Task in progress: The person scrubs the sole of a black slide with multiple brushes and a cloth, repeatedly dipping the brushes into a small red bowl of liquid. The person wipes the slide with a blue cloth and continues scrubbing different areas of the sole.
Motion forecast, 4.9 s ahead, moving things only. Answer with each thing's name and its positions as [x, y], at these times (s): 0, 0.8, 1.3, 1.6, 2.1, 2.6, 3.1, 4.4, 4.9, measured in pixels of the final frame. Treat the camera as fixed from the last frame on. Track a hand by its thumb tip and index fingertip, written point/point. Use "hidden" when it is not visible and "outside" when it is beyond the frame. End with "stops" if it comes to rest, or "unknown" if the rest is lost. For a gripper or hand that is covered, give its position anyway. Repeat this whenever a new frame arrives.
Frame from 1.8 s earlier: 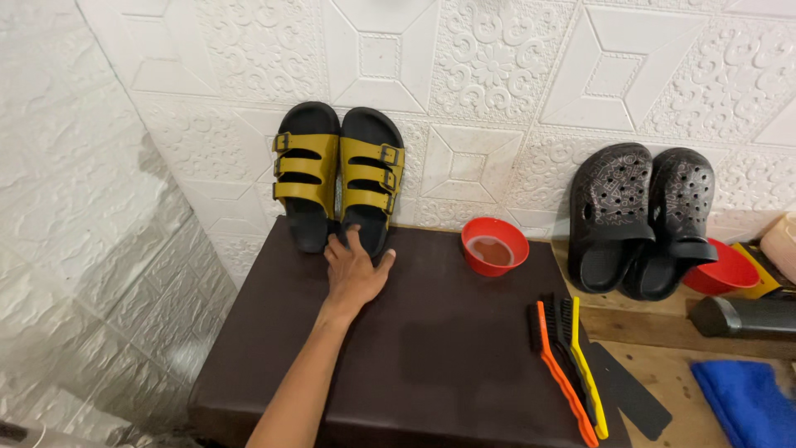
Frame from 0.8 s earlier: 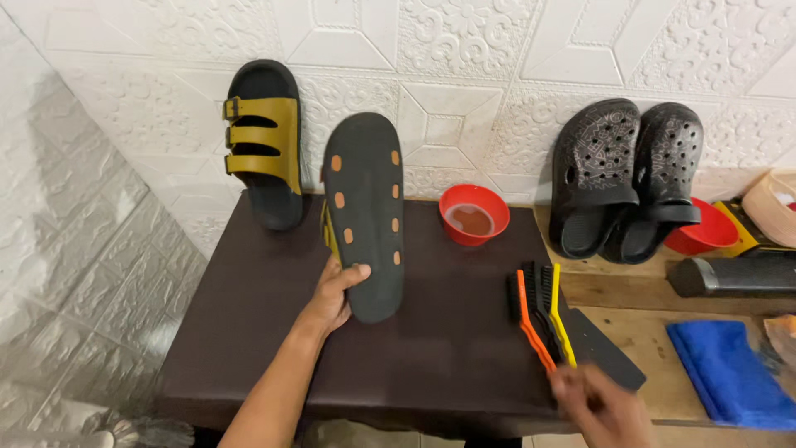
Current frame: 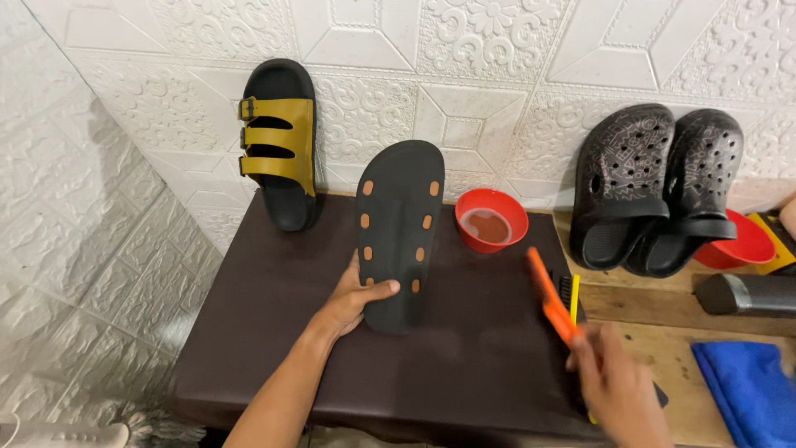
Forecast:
black slide with yellow straps: [398, 235] [398, 251] [394, 249] [387, 247] [402, 246] [407, 250] [412, 253] [408, 253] [400, 250]
orange brush: [557, 311] [522, 232] [510, 235] [507, 239] [520, 247] [509, 247] [441, 209] [436, 201] [429, 193]
left hand: [397, 283]/[386, 238] [377, 267]/[368, 228] [378, 282]/[364, 221] [368, 258]/[357, 221] [382, 263]/[370, 225] [387, 251]/[375, 216] [408, 284]/[377, 220] [400, 282]/[377, 220] [400, 285]/[374, 222]
right hand: [577, 342]/[578, 340] [533, 241]/[528, 233] [518, 243]/[515, 235] [518, 244]/[512, 236] [526, 251]/[522, 249] [517, 262]/[511, 246] [448, 249]/[449, 214] [431, 238]/[430, 205] [426, 232]/[429, 197]

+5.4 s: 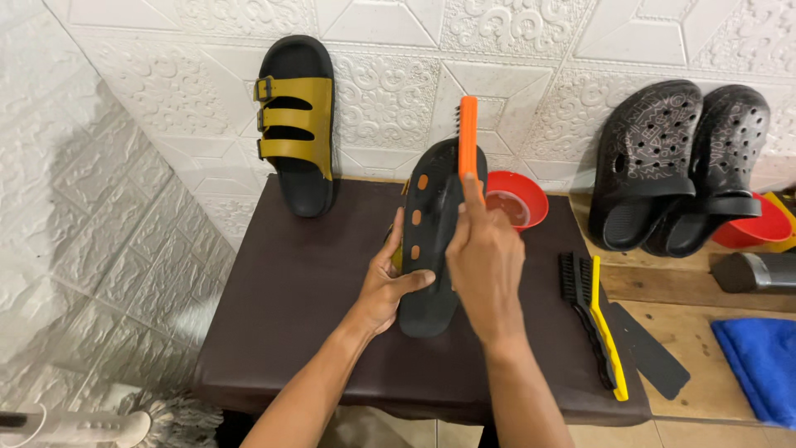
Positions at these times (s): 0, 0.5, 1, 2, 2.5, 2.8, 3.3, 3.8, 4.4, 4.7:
black slide with yellow straps: [435, 236] [439, 237] [439, 239] [445, 243] [439, 243] [450, 246] [433, 236] stops
orange brush: [469, 178] [474, 171] [477, 175] [482, 198] [466, 233] [506, 218] [486, 192] [548, 208] [545, 219] [518, 216]
left hand: [434, 273]/[404, 209] [434, 280]/[405, 207] [434, 283]/[406, 210] [435, 284]/[410, 213] [430, 285]/[402, 212] [430, 292]/[380, 207] [437, 260]/[422, 187] [432, 244]/[411, 190] [432, 249]/[410, 190] [437, 250]/[408, 184]
right hand: [465, 217]/[467, 182] [469, 210]/[469, 177] [471, 218]/[470, 183] [480, 254]/[474, 206] [468, 278]/[457, 247] [496, 256]/[509, 225] [471, 220]/[468, 229] [554, 207]/[557, 208] [558, 216]/[557, 228] [532, 235]/[521, 214]

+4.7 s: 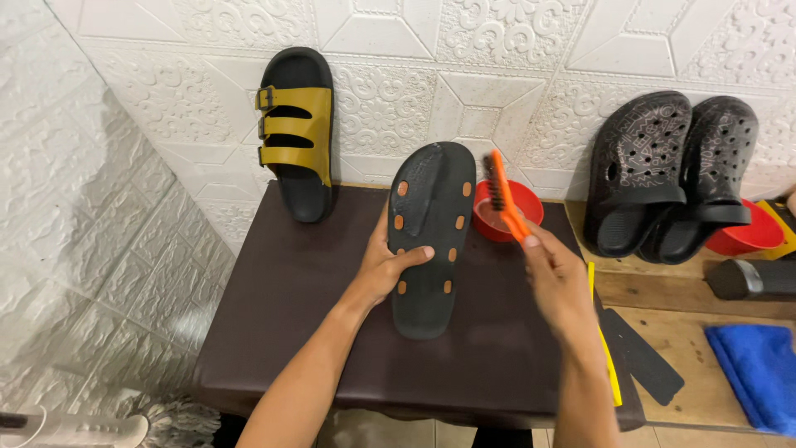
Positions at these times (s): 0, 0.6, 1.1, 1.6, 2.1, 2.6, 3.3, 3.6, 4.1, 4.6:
orange brush: [515, 221] [444, 247] [447, 195] [459, 166] [441, 253] [459, 241] [456, 250] [472, 224] [457, 290] [464, 229]
left hand: [436, 255]/[407, 190] [430, 250]/[399, 182] [434, 262]/[396, 184] [435, 269]/[402, 181] [427, 260]/[406, 188] [435, 270]/[405, 182] [427, 262]/[408, 193] stops
right hand: [528, 240]/[518, 220] [444, 285]/[446, 245] [445, 230]/[443, 195] [458, 200]/[454, 173] [444, 289]/[444, 253] [451, 275]/[452, 245] [451, 293]/[454, 257] [470, 260]/[474, 230] [454, 321]/[454, 298] [461, 268]/[464, 237]

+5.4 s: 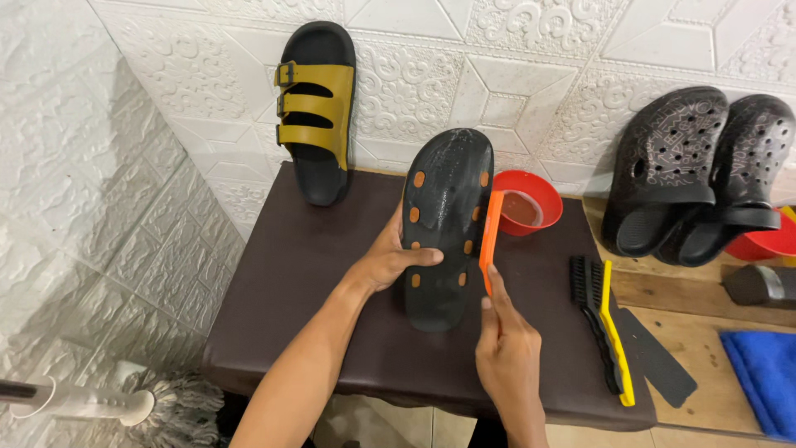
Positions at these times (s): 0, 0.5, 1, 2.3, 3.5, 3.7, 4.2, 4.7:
orange brush: [486, 263] [495, 263] [481, 207] [565, 313] stops
black brush: [595, 322] [595, 322] [595, 322] [593, 313] [456, 216] [476, 183] [474, 214] [457, 253]
left hand: [442, 256]/[427, 185] [442, 254]/[428, 187] [443, 256]/[426, 183] [441, 254]/[428, 203] [446, 257]/[429, 183] [448, 257]/[427, 171] [448, 262]/[426, 174] [445, 265]/[424, 178]
right hand: [490, 304]/[492, 267] [504, 287]/[500, 256] [490, 232]/[484, 201] [595, 314]/[608, 318] [471, 250]/[447, 198] [480, 222]/[467, 172] [481, 253]/[465, 202] [465, 278]/[461, 232]

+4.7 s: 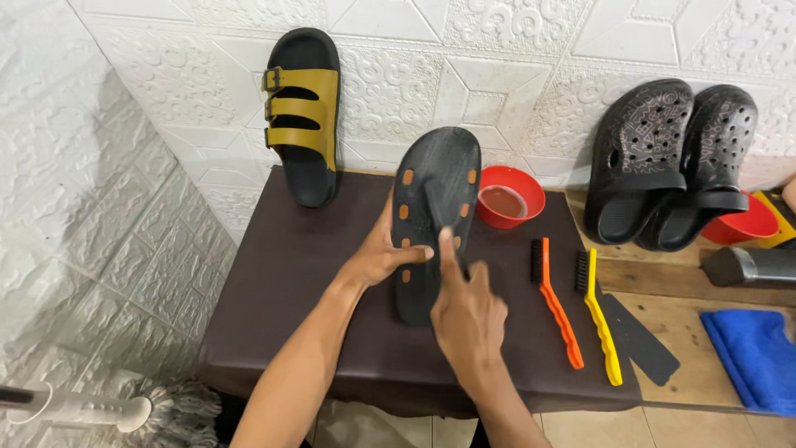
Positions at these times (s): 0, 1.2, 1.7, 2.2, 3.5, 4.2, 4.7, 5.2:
black brush: [446, 245] [484, 172] [484, 197] [482, 236] [486, 206] [449, 247] [447, 249] [433, 253]
right hand: [455, 270]/[449, 225] [480, 205]/[482, 164] [482, 222]/[484, 183] [477, 254]/[484, 220] [475, 228]/[486, 193] [450, 266]/[453, 230] [452, 272]/[457, 230] [436, 274]/[436, 234]

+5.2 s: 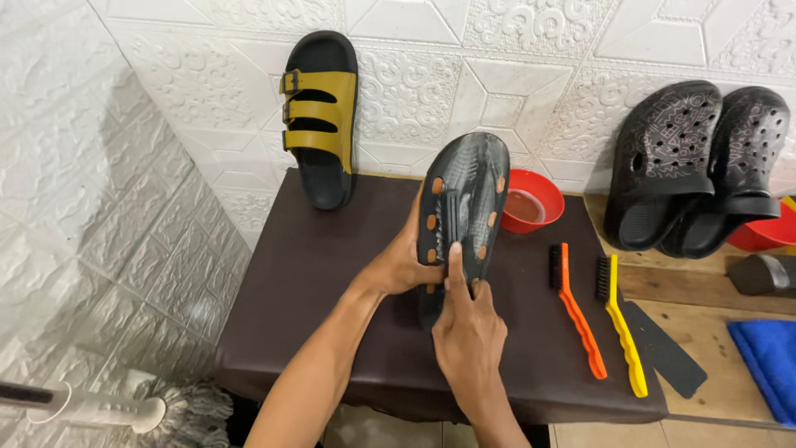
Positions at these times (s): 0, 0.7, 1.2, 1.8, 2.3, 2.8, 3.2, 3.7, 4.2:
black brush: [455, 261] [464, 192] [460, 206] [494, 185] [509, 192] [522, 191] [511, 241] [512, 237] [508, 246]
right hand: [457, 282]/[457, 241] [461, 226]/[456, 184] [467, 243]/[450, 199] [497, 226]/[486, 178] [506, 226]/[508, 181] [511, 228]/[521, 181] [502, 268]/[510, 227] [504, 259]/[513, 222] [504, 271]/[509, 230]

